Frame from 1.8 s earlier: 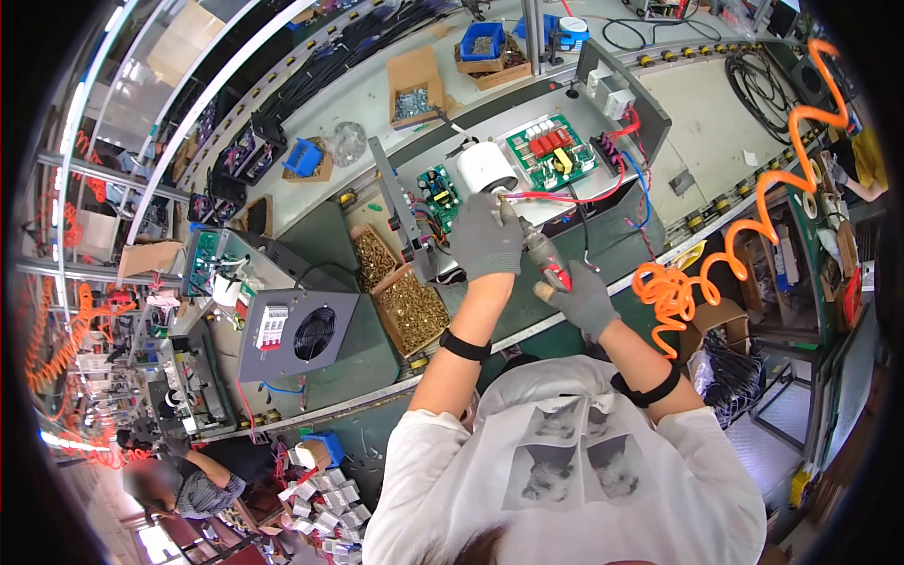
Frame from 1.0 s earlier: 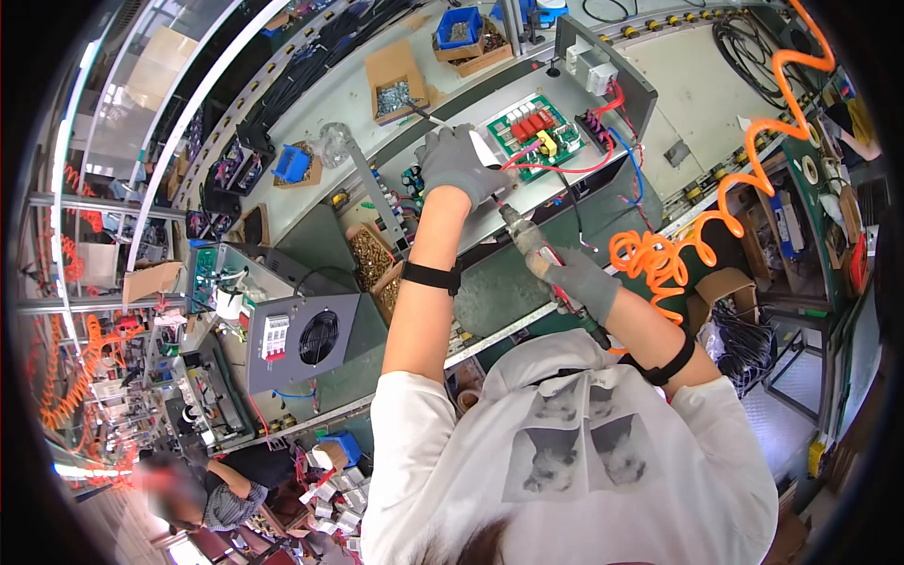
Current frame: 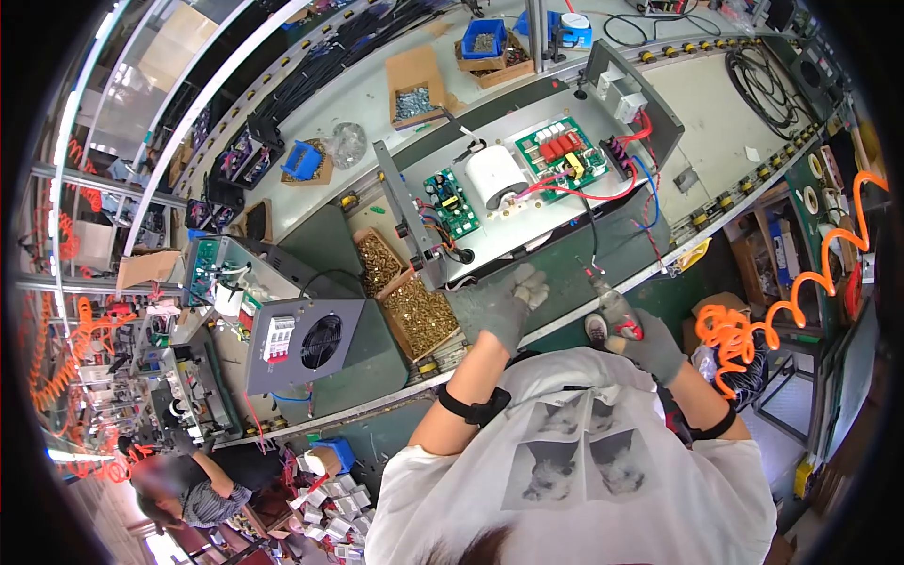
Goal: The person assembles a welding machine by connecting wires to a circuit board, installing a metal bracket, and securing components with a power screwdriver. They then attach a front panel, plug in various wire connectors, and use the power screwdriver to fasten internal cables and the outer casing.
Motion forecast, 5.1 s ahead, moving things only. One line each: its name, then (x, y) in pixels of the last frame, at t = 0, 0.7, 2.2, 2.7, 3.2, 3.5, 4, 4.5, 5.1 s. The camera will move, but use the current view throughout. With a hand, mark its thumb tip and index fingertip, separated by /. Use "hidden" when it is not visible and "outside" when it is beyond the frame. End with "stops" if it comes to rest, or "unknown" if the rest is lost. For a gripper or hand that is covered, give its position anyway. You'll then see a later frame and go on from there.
red and grey power screwdriver: (621, 316) (624, 333) (734, 301) (741, 219) (641, 58) (636, 57) (694, 183) (672, 157) (612, 100)
open welding machine chassis with circuit boards: (525, 172) (525, 172) (525, 172) (525, 172) (527, 165) (522, 169) (505, 203) stops
blue wire: (653, 191) (653, 191) (605, 214) (544, 154) (522, 161) (522, 161) (522, 161) (512, 277) (526, 324)
coiled orange air hose: (770, 325) (799, 320) (829, 321) (826, 230) (762, 69) (733, 48) (795, 197) (782, 130) (720, 64)
brass screw: hidden (567, 288) (704, 239) (711, 154) outside outside (660, 114) (607, 122) (545, 91)
left hand: (528, 285)/(528, 269) (554, 264)/(570, 279) (639, 256)/(628, 259) (502, 131)/(492, 119) (455, 191)/(403, 222) (416, 173)/(375, 195) (368, 128)/(371, 82) (521, 151)/(496, 145) (512, 156)/(495, 157)
right hand: (609, 345)/(621, 323) (619, 367)/(633, 336) (727, 330)/(732, 302) (742, 244)/(735, 231) (644, 61)/(626, 54) (647, 57)/(613, 62) (709, 200)/(674, 185) (685, 181)/(658, 166) (630, 119)/(614, 105)

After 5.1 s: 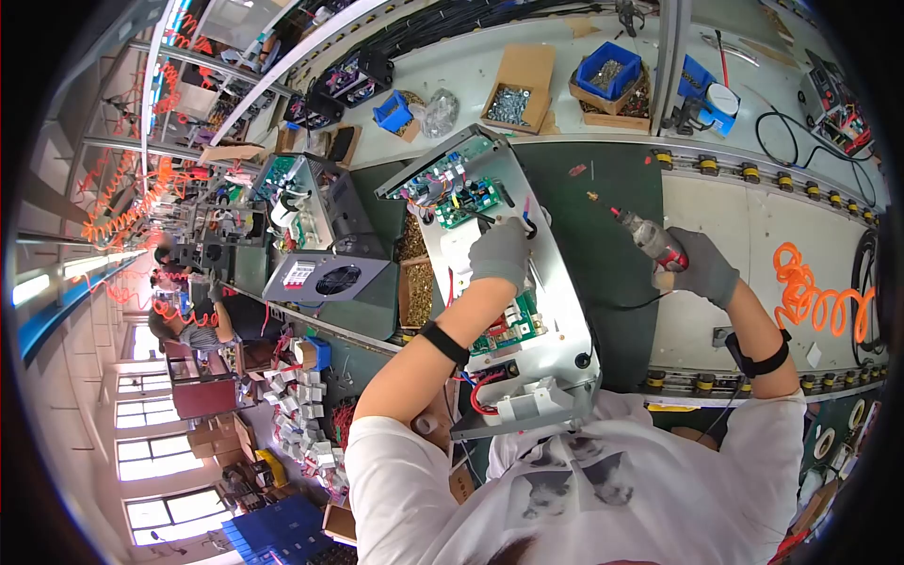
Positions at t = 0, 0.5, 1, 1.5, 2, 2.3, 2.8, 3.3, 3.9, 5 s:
red and grey power screwdriver: (661, 247) (611, 245) (588, 231) (576, 222) (563, 207) (563, 208) (687, 307) (685, 413) (461, 485) (402, 409)
open welding machine chassis with circuit boards: (497, 280) (497, 280) (497, 280) (497, 280) (497, 280) (497, 280) (487, 282) (533, 263) (570, 277) (570, 277)
blue wire: (463, 373) (430, 353) (433, 348) (438, 343) (452, 350) (448, 351) (552, 336) stops
coiled orange air hose: (812, 299) (779, 211) (754, 168) (732, 152) (707, 110) (705, 120) (812, 447) (719, 533) outside (380, 466)
brass screw: (593, 196) (533, 241) (511, 238) (497, 234) (493, 234) (495, 234) hidden hidden hidden hidden
left hand: (525, 243)/(510, 235) (502, 285)/(495, 290) (505, 284)/(505, 284) (515, 279)/(505, 272) (526, 290)/(518, 277) (513, 291)/(505, 276) (529, 436)/(528, 411) (611, 421)/(630, 389) (475, 460)/(491, 449) (426, 303)/(428, 299)
right hand: (657, 285)/(663, 252) (619, 274)/(617, 237) (599, 263)/(600, 226) (588, 249)/(585, 211) (582, 226)/(570, 194) (581, 226)/(567, 196) (673, 331)/(688, 316) (664, 420)/(683, 417) (474, 490)/(465, 514) (383, 437)/(416, 433)

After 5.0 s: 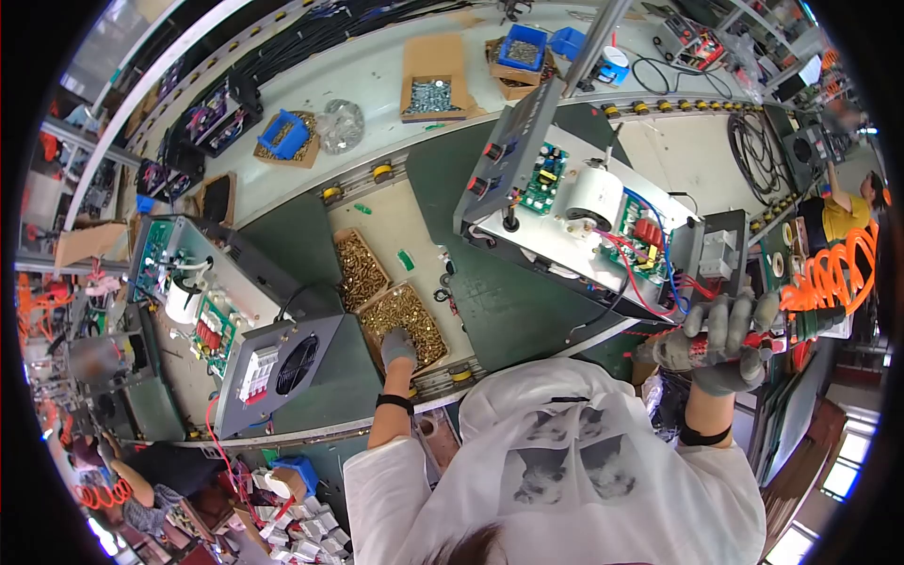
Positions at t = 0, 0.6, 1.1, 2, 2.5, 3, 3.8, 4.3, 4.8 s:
red and grey power screwdriver: (710, 347) (748, 365) (756, 367) (740, 347) (737, 336) (751, 325) (769, 272) (744, 240) (707, 230)
coiled orange air hose: (836, 275) (854, 314) (854, 326) (823, 307) (841, 305) (839, 296) (846, 337) (839, 273) (823, 227)
small brass screw: hidden hidden hidden hidden (616, 331) (660, 323) hidden hidden hidden
left hand: (406, 345)/(403, 341) (392, 337)/(400, 337) (404, 353)/(401, 350) (451, 316)/(457, 312) (604, 321)/(610, 327) (628, 321)/(629, 308) (623, 237)/(642, 224) (610, 237)/(622, 230) (593, 233)/(604, 229)
right hand: (753, 358)/(758, 327) (773, 376)/(780, 348) (783, 375)/(788, 350) (772, 347)/(777, 319) (778, 345)/(784, 310) (781, 330)/(787, 305) (774, 271)/(795, 256) (731, 224)/(750, 209) (690, 217)/(710, 198)

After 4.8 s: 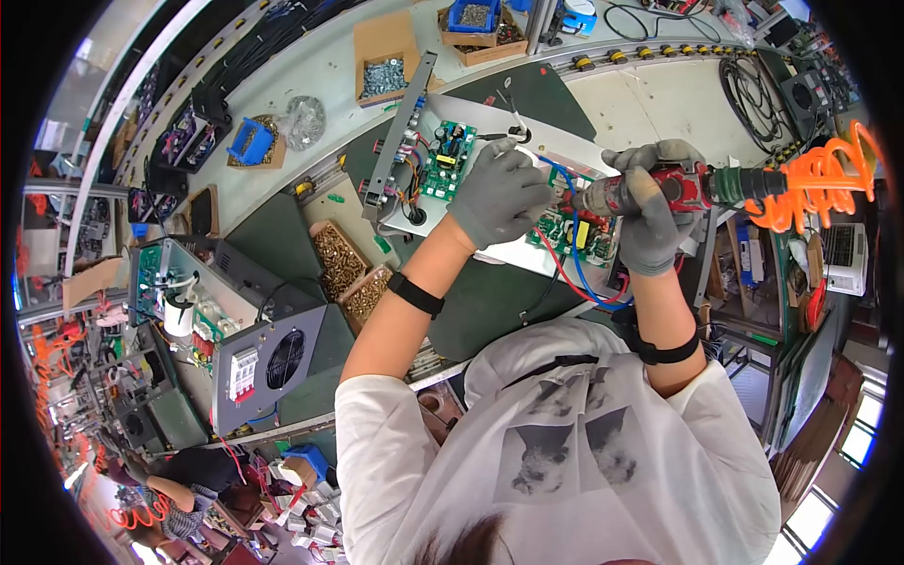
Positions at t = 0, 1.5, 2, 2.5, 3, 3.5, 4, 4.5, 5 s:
red and grey power screwdriver: (661, 191) (616, 169) (605, 176) (626, 242) (657, 263) (637, 304) (662, 303) (665, 284) (693, 263)
coiled orange air hose: (822, 184) (776, 165) (761, 150) (810, 380) (834, 336) (822, 291) (838, 283) (836, 255) (848, 279)
left hand: (536, 203)/(546, 197) (531, 204)/(536, 197) (531, 204)/(527, 197) (382, 299)/(370, 296) (393, 334)/(387, 329) (455, 293)/(452, 265) (506, 275)/(502, 255) (516, 266)/(511, 247) (560, 174)/(582, 151)
right hand: (636, 177)/(662, 150) (590, 168)/(608, 127) (574, 180)/(595, 138) (650, 248)/(680, 181) (679, 268)/(715, 212) (681, 323)/(724, 248) (688, 324)/(729, 260) (693, 293)/(732, 242) (732, 275)/(761, 221)

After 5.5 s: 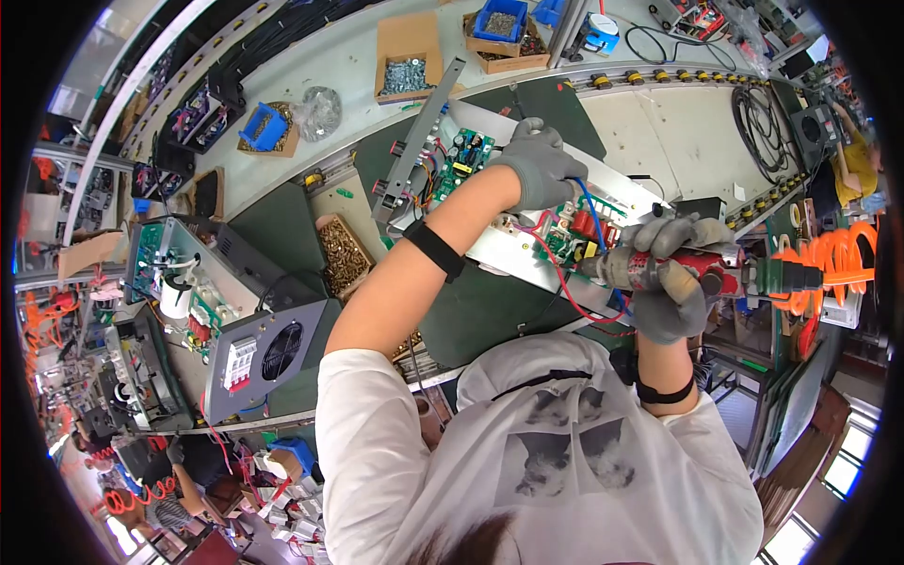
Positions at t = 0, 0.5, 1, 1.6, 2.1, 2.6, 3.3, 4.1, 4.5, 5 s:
red and grey power screwdriver: (671, 271) (659, 240) (648, 238) (636, 197) (631, 180) (789, 411) (666, 313) (649, 306) hidden hidden
blue wire: (597, 226) (601, 208) (592, 197) (611, 274) (616, 274) (568, 259) (591, 265) stops
thin cable with connector: hidden hidden hidden hidden hidden hidden (526, 305) (450, 342) (484, 387) (386, 350)
coiled orange air hose: (831, 266) (819, 303) (808, 312) (802, 198) (796, 171) hidden (790, 314) (771, 294) stops
left hand: (570, 188)/(567, 181) (566, 210)/(573, 193) (565, 199)/(573, 181) (552, 206)/(564, 196) (554, 204)/(565, 189) (563, 210)/(565, 195) (533, 318)/(523, 319) (420, 379)/(410, 372) (470, 397)/(462, 392) (383, 360)/(382, 338)
right hand: (668, 277)/(698, 232) (667, 240)/(705, 202) (640, 228)/(675, 197) (596, 193)/(620, 157) (601, 177)/(620, 149) (769, 405)/(798, 377) (654, 311)/(663, 301) (635, 328)/(636, 327) (503, 377)/(485, 357) (403, 353)/(388, 330)

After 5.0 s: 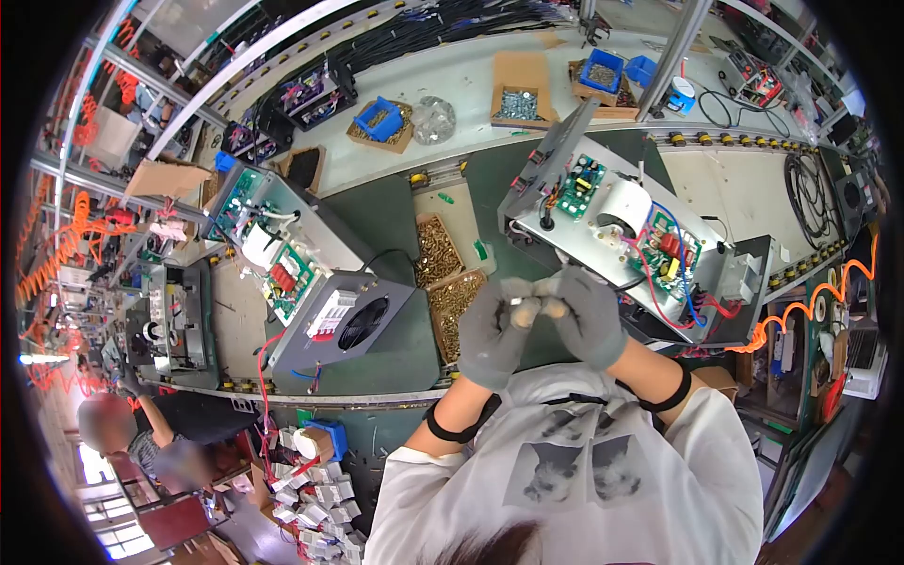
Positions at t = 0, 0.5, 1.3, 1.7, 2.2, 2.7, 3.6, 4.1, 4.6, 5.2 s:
thin cable with connector: (534, 301) (521, 281) (552, 198) (553, 198) (552, 201) hidden hidden hidden hidden hidden
grey ribbon cable: hidden hidden hidden hidden hidden hidden (548, 236) (542, 204) (544, 190) hidden
left hand: (535, 305)/(529, 292) (516, 284)/(512, 273) (551, 216)/(537, 226) (551, 217)/(536, 226) (550, 217)/(537, 226) (540, 232)/(526, 236) (565, 270)/(562, 257) (548, 213)/(541, 206) (544, 206)/(542, 197) (564, 229)/(553, 220)
right hand: (547, 307)/(540, 283) (546, 285)/(532, 272) (580, 179)/(576, 176) (578, 174)/(576, 170) (577, 176)/(574, 171) (572, 176)/(571, 172) (569, 256)/(560, 259) (562, 211)/(554, 202) (556, 194)/(554, 184) (616, 215)/(611, 207)

